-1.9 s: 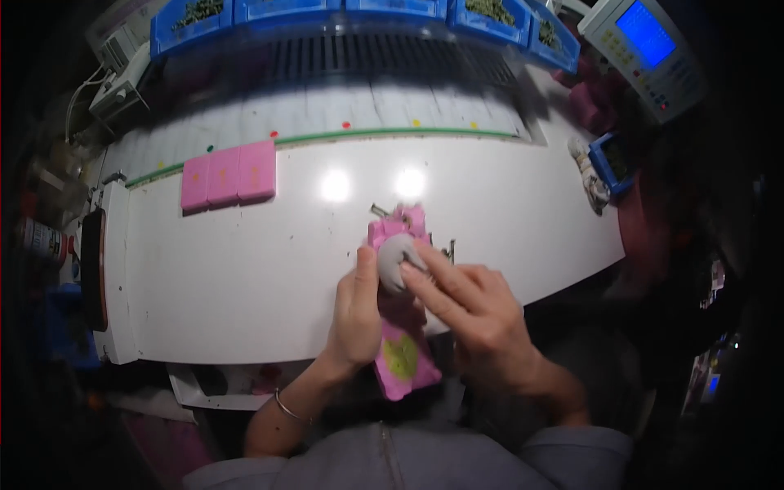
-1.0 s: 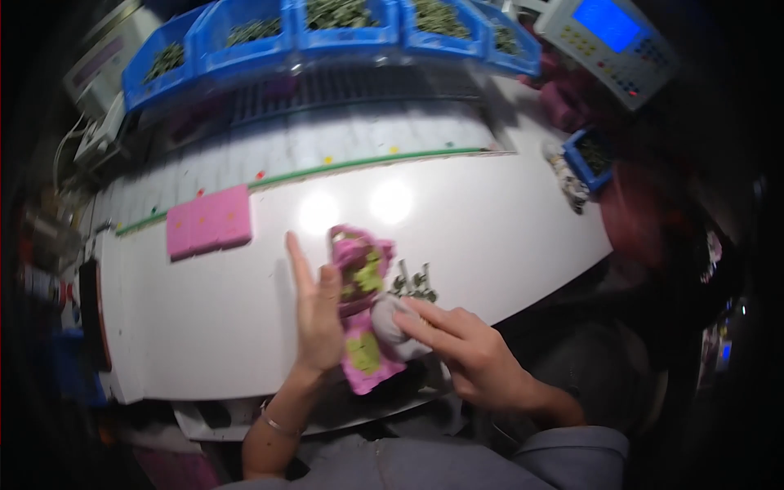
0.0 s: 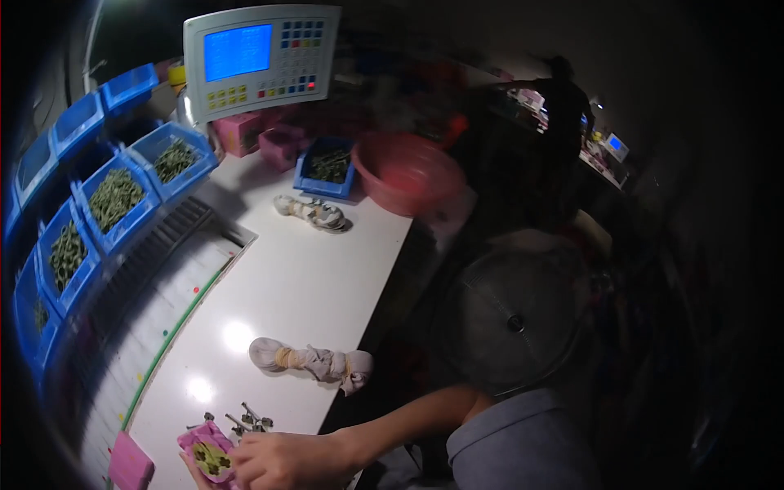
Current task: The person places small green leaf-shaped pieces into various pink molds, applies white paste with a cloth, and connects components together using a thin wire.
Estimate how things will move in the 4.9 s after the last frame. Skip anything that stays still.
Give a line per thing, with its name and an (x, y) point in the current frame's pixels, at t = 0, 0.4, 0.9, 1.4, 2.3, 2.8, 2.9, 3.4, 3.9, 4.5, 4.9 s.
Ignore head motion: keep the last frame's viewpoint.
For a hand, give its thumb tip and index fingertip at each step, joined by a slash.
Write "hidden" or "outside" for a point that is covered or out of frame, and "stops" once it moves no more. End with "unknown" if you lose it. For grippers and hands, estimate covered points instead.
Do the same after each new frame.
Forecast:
pink two-part rubber mold with green cavity: (216, 458) (246, 458) (251, 459) (254, 458) (274, 466) outside outside (277, 479) (266, 483) (280, 489) (246, 486)
tied white cloth pouch: (310, 361) (318, 365) (239, 437) (245, 426) (295, 378) (301, 377) stops
left hand: (197, 451)/(206, 425) (187, 436)/(226, 417) (186, 438)/(230, 418) (191, 438)/(234, 422) (216, 442)/(250, 424) (238, 467)/(242, 429) (239, 465)/(240, 427) (237, 458)/(235, 428) (266, 473)/(229, 436) (289, 487)/(278, 467) (253, 485)/(258, 468)
right hand: outside (296, 372)/(256, 354) (269, 451)/(221, 443) (270, 443)/(231, 437) (258, 424)/(233, 401) (242, 448)/(248, 456) (244, 450)/(249, 455) (271, 472)/(248, 442) (260, 472)/(247, 456) (255, 486)/(253, 471) (247, 463)/(238, 453)

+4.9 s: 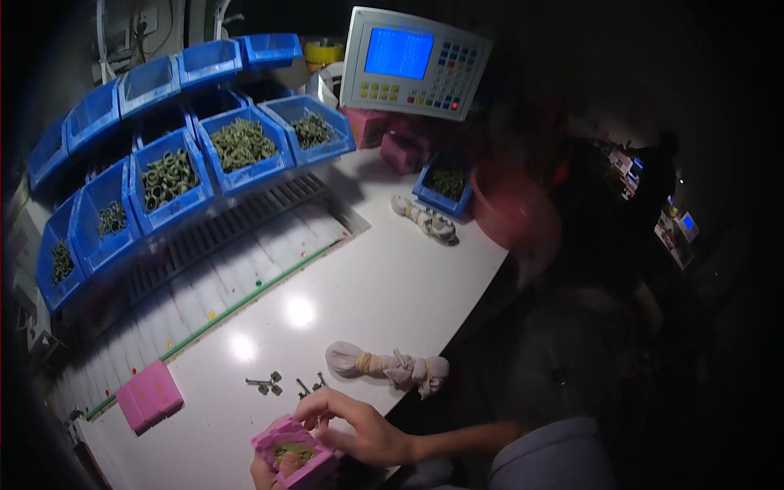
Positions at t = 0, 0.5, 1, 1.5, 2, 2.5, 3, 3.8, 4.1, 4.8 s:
pink two-part rubber mold with green cavity: (294, 456) (291, 441) (286, 450) (263, 450) (189, 438) (72, 361) hidden hidden hidden hidden
green three-leaf sprig: hidden hidden hidden hidden hidden hidden (313, 409) (302, 432) (297, 446) (299, 454)
left hand: (302, 456)/(310, 441) (300, 466)/(291, 427) (278, 453)/(291, 429) (274, 458)/(246, 412) (137, 421)/(179, 396) (80, 368)/(71, 374) (183, 426)/(160, 390) (327, 447)/(291, 423) (323, 453)/(288, 429) (318, 472)/(302, 451)
right hand: (312, 434)/(299, 422) (305, 452)/(290, 422) (298, 451)/(284, 434) (274, 451)/(262, 427) (234, 431)/(215, 387) (284, 444)/(272, 439) (333, 390)/(316, 384) (321, 418)/(308, 407) (331, 432)/(309, 423) (331, 452)/(316, 441)

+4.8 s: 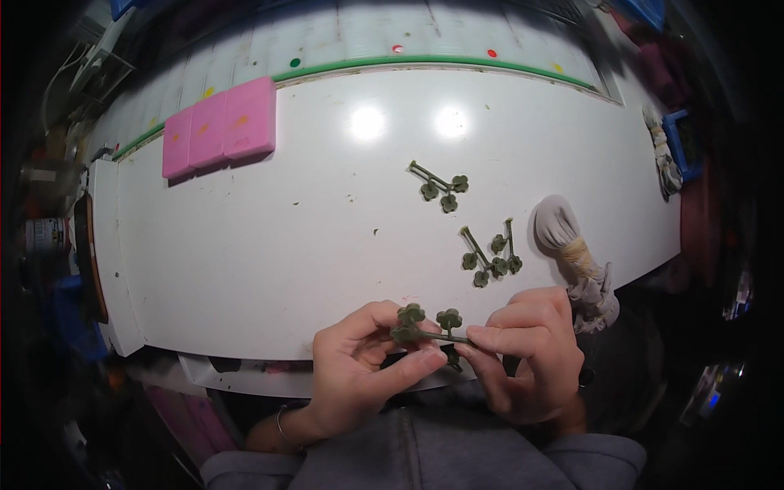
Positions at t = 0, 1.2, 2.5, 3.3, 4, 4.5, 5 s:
green three-leaf sprig: (429, 328) (351, 301) (333, 282) stops
green three-leaf sprig: (477, 261) (477, 261) (413, 320) (441, 319) (404, 299) (253, 291) (262, 317)
left hand: (432, 366)/(426, 318) (360, 324)/(355, 320) (413, 357)/(414, 319) (437, 346)/(425, 350) (400, 330)/(384, 318) (241, 319)/(237, 312) (255, 331)/(230, 309)
right hand: (466, 342)/(476, 327) (470, 264)/(491, 257) (439, 348)/(449, 326) (474, 326)/(497, 376) (487, 338)/(479, 354) (311, 382)/(299, 368) (286, 377)/(287, 373)

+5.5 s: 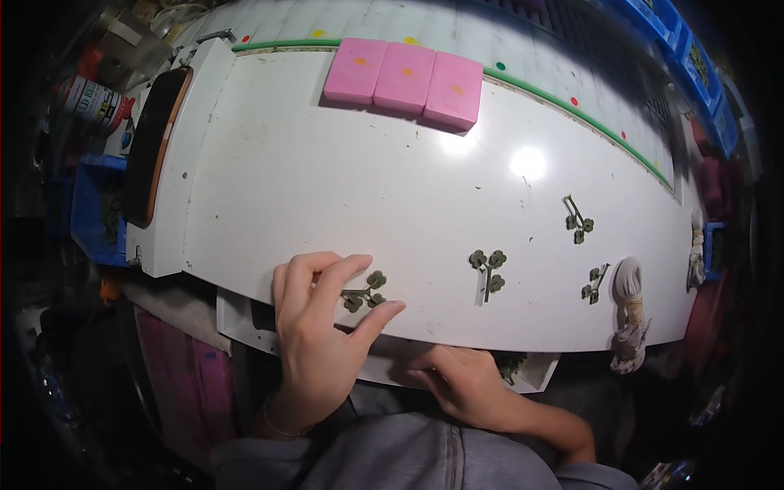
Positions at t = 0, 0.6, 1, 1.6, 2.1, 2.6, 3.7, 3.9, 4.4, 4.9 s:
green three-leaf sprig: (364, 294) (443, 374) (455, 382) (454, 380) (468, 365) (467, 348) (483, 372) (488, 371) (491, 362) (463, 322)
thin metal wire tool: hidden (498, 383) (495, 384) (502, 377) (507, 391) (491, 384) (510, 372) (523, 370) (542, 367) (537, 349)
left hand: (375, 304)/(365, 271) (457, 381)/(469, 353) (467, 389)/(490, 363) (476, 392)/(493, 363) (467, 328)/(479, 317) (475, 359)/(476, 304) (492, 387)/(493, 358) (494, 385)/(499, 357) (495, 355)/(485, 333) (450, 305)/(463, 273)
right hand: (411, 376)/(423, 370) (496, 392)/(505, 375) (503, 392)/(523, 374) (503, 381)/(529, 367) (533, 374)/(545, 362) (505, 385)/(514, 371) (510, 378)/(537, 371) (513, 376)/(549, 370) (541, 369)/(564, 362) (541, 350)/(553, 344)

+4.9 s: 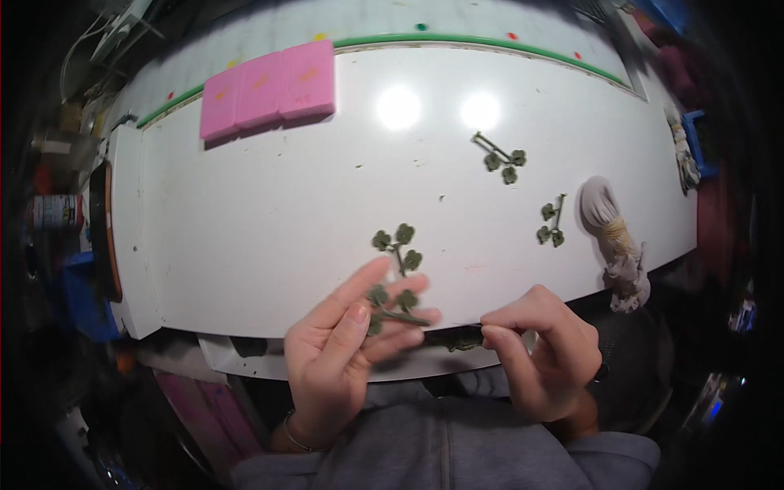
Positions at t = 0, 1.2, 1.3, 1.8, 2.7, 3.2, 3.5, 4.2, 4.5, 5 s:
green three-leaf sprig: (393, 310) (398, 277) stops
green three-leaf sprig: (552, 223) (547, 252) (555, 256) (558, 278) (534, 296) (351, 297) (232, 303) (317, 346) (379, 316) (407, 318)
thin metal wire tool: (475, 326) (551, 272) (561, 276) (564, 298) (564, 293) hidden hidden hidden hidden hidden
left hand: (357, 300)/(377, 259) (517, 269)/(531, 231) (525, 273)/(528, 230) (524, 303)/(536, 263) (511, 295)/(500, 243) (314, 279)/(345, 236) (211, 297)/(223, 266) (346, 352)/(338, 291) (390, 356)/(379, 299) (432, 343)/(434, 319)
right hand: (485, 324)/(491, 317) (562, 271)/(566, 265) (567, 275)/(572, 268) (563, 312)/(589, 285) (553, 313)/(579, 292) (396, 356)/(381, 342) (313, 367)/(310, 361) (376, 353)/(341, 334) (423, 351)/(419, 321) (443, 352)/(439, 323)

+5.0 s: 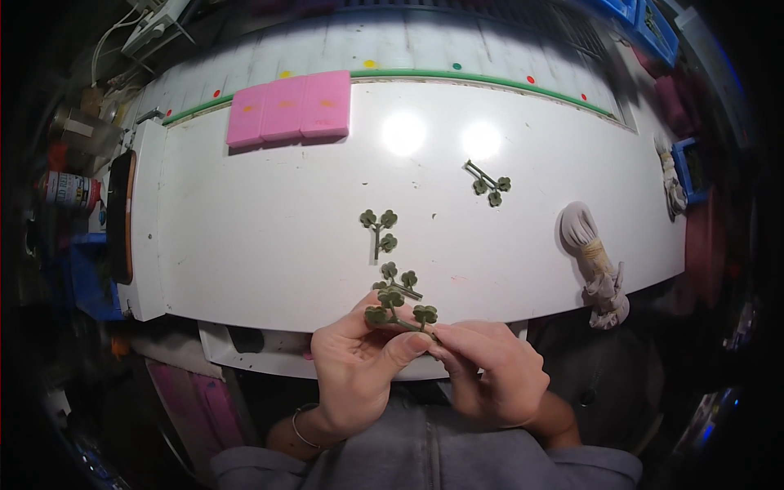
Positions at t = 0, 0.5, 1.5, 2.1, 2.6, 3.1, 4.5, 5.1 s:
green three-leaf sprig: (402, 315) (412, 397) (386, 254) stops
green three-leaf sprig: (488, 184) (488, 184) (461, 284) (458, 319) (453, 312) (426, 301) (319, 374) (354, 371)
left hand: (422, 336)/(425, 316) (427, 390)/(424, 383) (441, 329)/(420, 268) (445, 350)/(444, 310) (447, 347)/(444, 311) (395, 309)/(398, 287) (318, 373)/(327, 334) (356, 369)/(372, 333)
right hand: (431, 349)/(429, 318) (440, 401)/(436, 413) (488, 265)/(484, 259) (493, 329)/(491, 313) (479, 333)/(489, 318) (435, 344)/(451, 317) (373, 381)/(346, 367) (394, 384)/(376, 360)

